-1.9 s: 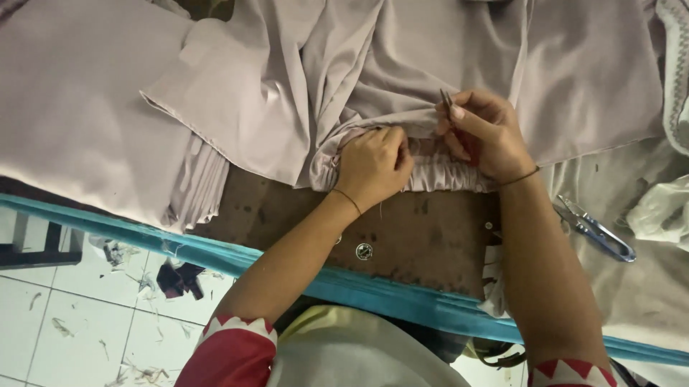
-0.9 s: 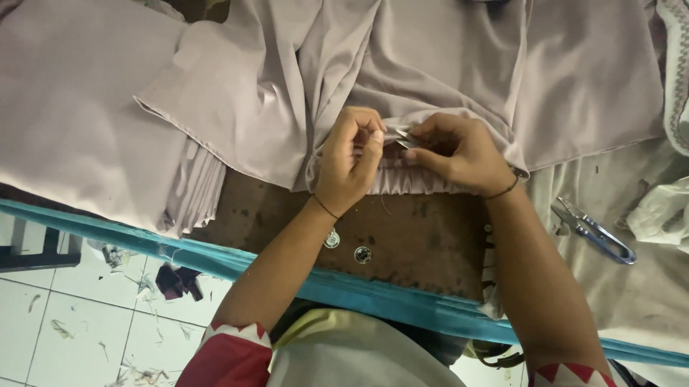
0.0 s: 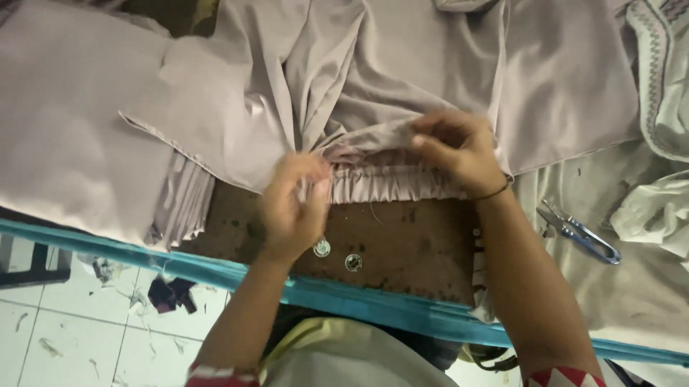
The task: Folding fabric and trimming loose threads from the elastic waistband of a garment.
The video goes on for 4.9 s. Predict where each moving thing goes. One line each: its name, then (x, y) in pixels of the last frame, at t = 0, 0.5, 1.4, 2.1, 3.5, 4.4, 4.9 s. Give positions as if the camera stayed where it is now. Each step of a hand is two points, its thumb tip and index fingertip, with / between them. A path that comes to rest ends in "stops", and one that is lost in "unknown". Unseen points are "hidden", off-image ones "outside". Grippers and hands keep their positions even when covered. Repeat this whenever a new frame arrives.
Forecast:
mauve satin garment with elastic waistband: (398, 97) (396, 115) (392, 116) (378, 107) (378, 135) (391, 110) (388, 101)
red-handled thread snips: (436, 134) (459, 149) (499, 173) (517, 177) (551, 148) (545, 112) (539, 100)
left hand: (323, 181)/(321, 182) (203, 307)/(231, 306) (329, 184)/(316, 152) (311, 177)/(300, 166) (257, 184)/(276, 180) (286, 97)/(286, 54) (306, 80)/(294, 56)
right hand: (414, 139)/(415, 121) (519, 102)/(524, 115) (474, 177)/(477, 172) (487, 189)/(507, 171) (527, 171)/(517, 128) (510, 106)/(516, 117) (503, 98)/(506, 110)

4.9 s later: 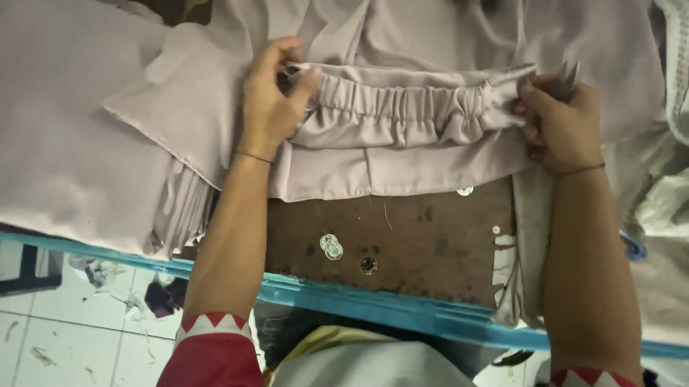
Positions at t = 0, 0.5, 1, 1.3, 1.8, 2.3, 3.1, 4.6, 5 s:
mauve satin garment with elastic waistband: (404, 91) (396, 76) (389, 74) (378, 82) (387, 82) (393, 90) (405, 78) (403, 75) (399, 75)
red-handled thread snips: (563, 88) (582, 88) (535, 109) (597, 103) (458, 171) (477, 152) (531, 128) (486, 140) (446, 158)
left hand: (313, 70)/(300, 44) (308, 84)/(306, 54) (295, 63)/(295, 53) (372, 159)/(374, 156) (376, 176)/(376, 180) (399, 213)/(380, 214) (406, 148)/(414, 144) (398, 140)/(409, 125) (400, 141)/(413, 127)
right hand: (523, 86)/(527, 99) (557, 75)/(555, 80) (506, 107)/(519, 102) (584, 80)/(573, 106) (429, 200)/(426, 173) (448, 156)/(457, 174) (500, 118)/(515, 158) (468, 146)/(478, 134) (445, 159)/(429, 141)

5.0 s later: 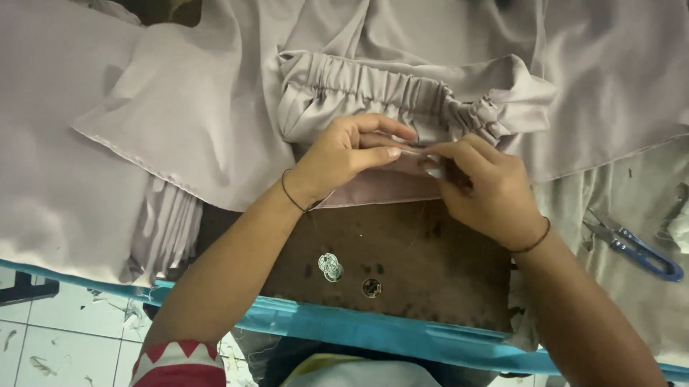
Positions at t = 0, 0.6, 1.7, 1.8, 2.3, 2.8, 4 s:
red-handled thread snips: (452, 172) (477, 177) (454, 169) (450, 168) (446, 171) (472, 163) (455, 172)
left hand: (401, 154)/(415, 138) (395, 150)/(408, 125) (396, 152)/(410, 137) (396, 152)/(411, 138) (396, 153)/(411, 137) (395, 150)/(409, 137) (392, 139)/(397, 119)
right hand: (451, 172)/(433, 153) (451, 167)/(446, 153) (445, 157)/(442, 144) (439, 159)/(439, 148) (440, 161)/(429, 154) (455, 161)/(460, 132) (420, 183)/(423, 140)

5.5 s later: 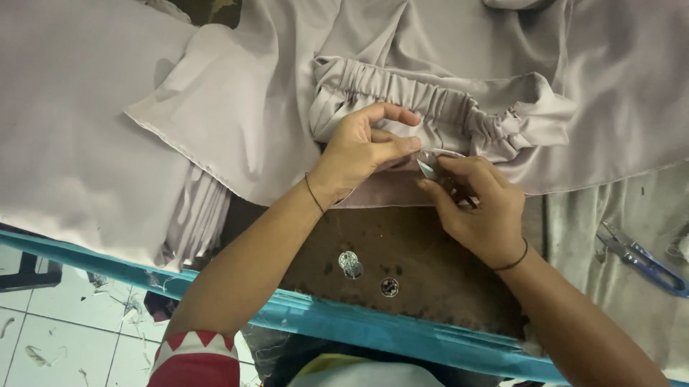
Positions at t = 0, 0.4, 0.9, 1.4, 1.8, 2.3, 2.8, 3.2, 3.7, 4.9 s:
red-handled thread snips: (448, 181) (448, 181) (445, 183) (450, 181) (477, 177) (478, 164) (461, 164) (453, 164) (449, 168) (477, 165)
left hand: (414, 145)/(412, 122) (414, 145)/(412, 123) (414, 143)/(412, 122) (414, 143)/(414, 124) (416, 163)/(419, 144) (405, 135)/(411, 139) (402, 129)/(418, 113) (402, 130)/(416, 113) (400, 131)/(415, 112) (391, 154)/(416, 126)
right hand: (424, 179)/(443, 160) (429, 176)/(441, 161) (422, 181)/(443, 162) (429, 179)/(447, 157) (443, 166)/(446, 160) (453, 159)/(460, 138) (455, 164)/(453, 137) (453, 165)/(444, 146) (450, 169)/(444, 147) (453, 165)/(464, 139)

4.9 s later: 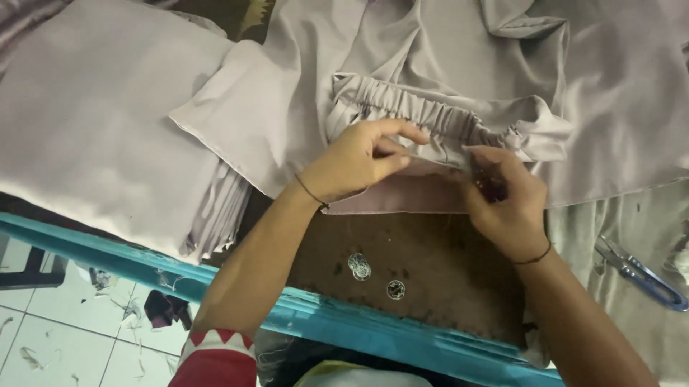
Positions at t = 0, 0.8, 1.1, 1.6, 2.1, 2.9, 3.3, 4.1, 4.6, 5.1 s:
mauve satin garment with elastic waistband: (441, 99) (445, 89) (439, 92) (440, 99) (442, 97) (444, 87) (450, 91) (451, 92) (450, 91) (445, 80)
red-handled thread snips: (482, 176) (496, 153) (436, 154) (449, 163) (462, 160) (445, 154) (446, 156) (446, 144) (444, 141) (462, 133)
left hand: (404, 162)/(428, 137) (381, 111)/(384, 114) (377, 109)/(376, 108) (382, 117)/(383, 114) (381, 113)/(382, 112) (401, 121)/(405, 121) (403, 123)/(407, 121) (405, 120)/(409, 118) (402, 124)/(406, 124) (385, 111)/(387, 109)
right hand: (460, 176)/(470, 152) (482, 146)/(500, 119) (422, 149)/(433, 123) (434, 154)/(441, 137) (445, 146)/(461, 111) (429, 149)/(438, 130) (437, 153)/(437, 138) (460, 138)/(442, 131) (462, 144)/(446, 136) (466, 134)/(458, 125)

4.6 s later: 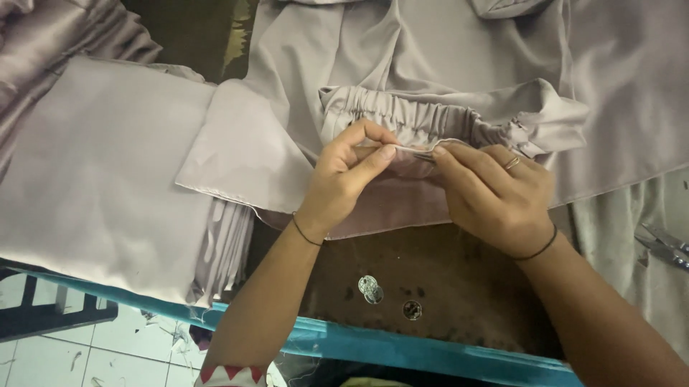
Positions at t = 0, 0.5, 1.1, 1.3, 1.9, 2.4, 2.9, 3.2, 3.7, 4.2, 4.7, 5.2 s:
mauve satin garment with elastic waistband: (436, 102) (430, 90) (424, 89) (432, 89) (437, 94) (432, 93) (431, 93) (432, 93) (434, 92) (429, 93) (415, 105) (416, 101)
red-handled thread snips: (436, 159) (455, 145) (455, 160) (454, 163) (485, 136) (447, 165) (445, 165) (445, 165) (444, 167) (452, 164) (455, 175) (465, 170)
left hand: (390, 146)/(395, 143) (371, 133)/(374, 129) (382, 135)/(384, 132) (398, 143)/(396, 135) (402, 147)/(399, 130) (402, 140)/(392, 127) (399, 144)/(394, 132) (401, 144)/(396, 133) (401, 144)/(398, 132) (413, 151)/(411, 135) (414, 158)/(409, 145) (408, 157)/(410, 143)
right hand: (457, 159)/(436, 153) (460, 146)/(449, 138) (429, 165)/(434, 142) (427, 155)/(427, 149) (467, 129)/(462, 110) (436, 166)/(441, 154) (435, 162)/(440, 151) (434, 164)/(440, 152) (434, 163)/(441, 153) (434, 163)/(438, 144) (462, 169)/(446, 158) (456, 174)/(450, 150)

